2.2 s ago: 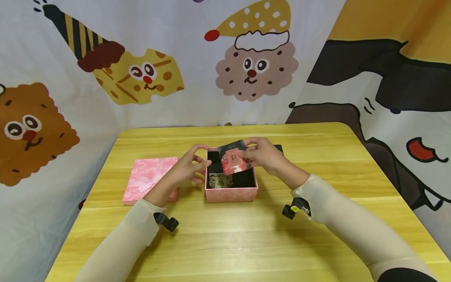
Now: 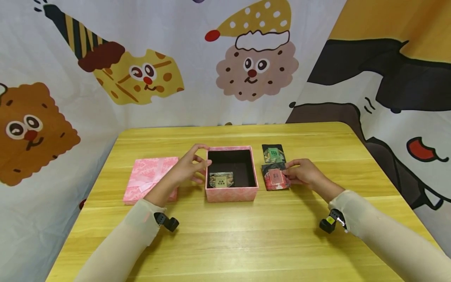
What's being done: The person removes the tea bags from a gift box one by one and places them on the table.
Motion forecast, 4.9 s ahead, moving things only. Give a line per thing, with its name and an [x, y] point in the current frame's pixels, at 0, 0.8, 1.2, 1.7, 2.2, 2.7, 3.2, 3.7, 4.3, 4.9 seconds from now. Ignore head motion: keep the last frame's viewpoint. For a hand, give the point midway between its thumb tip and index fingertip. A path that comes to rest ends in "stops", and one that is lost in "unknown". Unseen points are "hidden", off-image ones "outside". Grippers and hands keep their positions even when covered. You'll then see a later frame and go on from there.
right hand: [285, 170] [289, 175] [290, 176] [289, 172] [281, 164] [275, 152] [259, 149] [243, 152] [226, 152] [218, 156]

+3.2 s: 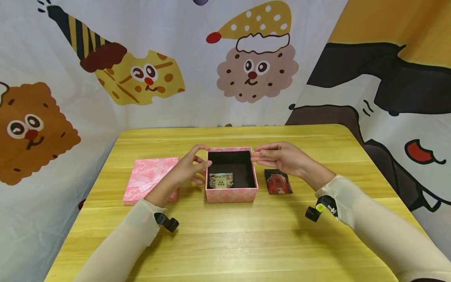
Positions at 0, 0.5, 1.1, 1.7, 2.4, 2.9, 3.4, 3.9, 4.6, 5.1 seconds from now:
beige-label tea bag: [221, 181] [221, 181] [221, 181] [221, 181] [217, 181] [219, 176] [220, 168] [221, 164] [237, 160] [253, 162]
right hand: [259, 150] [243, 153] [226, 153] [218, 157] [218, 167] [215, 176] [218, 163] [219, 159] [238, 149] [255, 153]

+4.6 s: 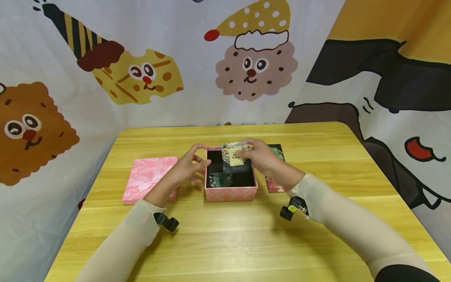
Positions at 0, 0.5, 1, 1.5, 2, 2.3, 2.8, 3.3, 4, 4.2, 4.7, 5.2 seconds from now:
beige-label tea bag: [236, 158] [253, 161] [270, 165] [279, 172] [284, 189] [283, 203] [287, 211] [284, 211] [283, 217] stops
right hand: [237, 148] [254, 152] [271, 156] [281, 159] [286, 178] [287, 191] [289, 199] [291, 200] [294, 199] [294, 198] [285, 184] [273, 174]

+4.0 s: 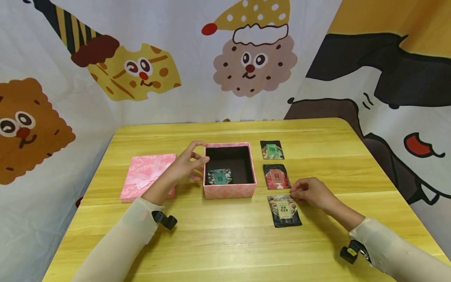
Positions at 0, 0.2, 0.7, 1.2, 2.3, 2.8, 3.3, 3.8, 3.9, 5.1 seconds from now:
right hand: [293, 196] [293, 194] [284, 181] [272, 171] [234, 160] [218, 160] [216, 162] [216, 164] [216, 165] [216, 168]

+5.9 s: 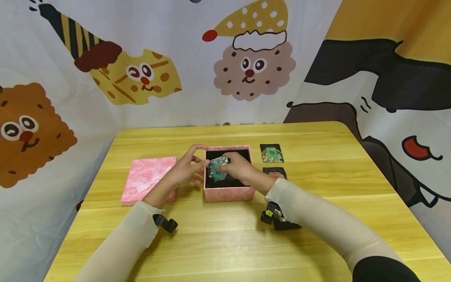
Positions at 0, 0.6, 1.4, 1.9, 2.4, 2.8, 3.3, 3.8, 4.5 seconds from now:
teal-label tea bag: [219, 169] [223, 167] [249, 152] [266, 146] [282, 143] [291, 143] [300, 146] [302, 146] [303, 149]
right hand: [217, 168] [221, 159] [254, 139] [272, 135] [285, 135] [296, 135] [310, 137] [309, 139] [310, 143]

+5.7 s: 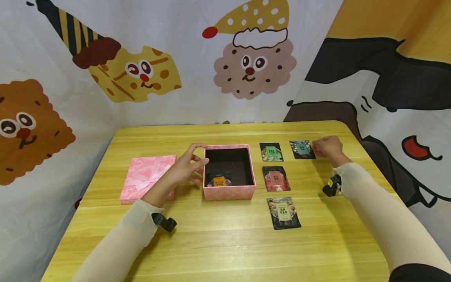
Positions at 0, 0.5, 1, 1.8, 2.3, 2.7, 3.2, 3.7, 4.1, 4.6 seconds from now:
right hand: [316, 143] [309, 141] [292, 139] [264, 144] [250, 149] [235, 155] [216, 167] [215, 167] [216, 171] [216, 173]

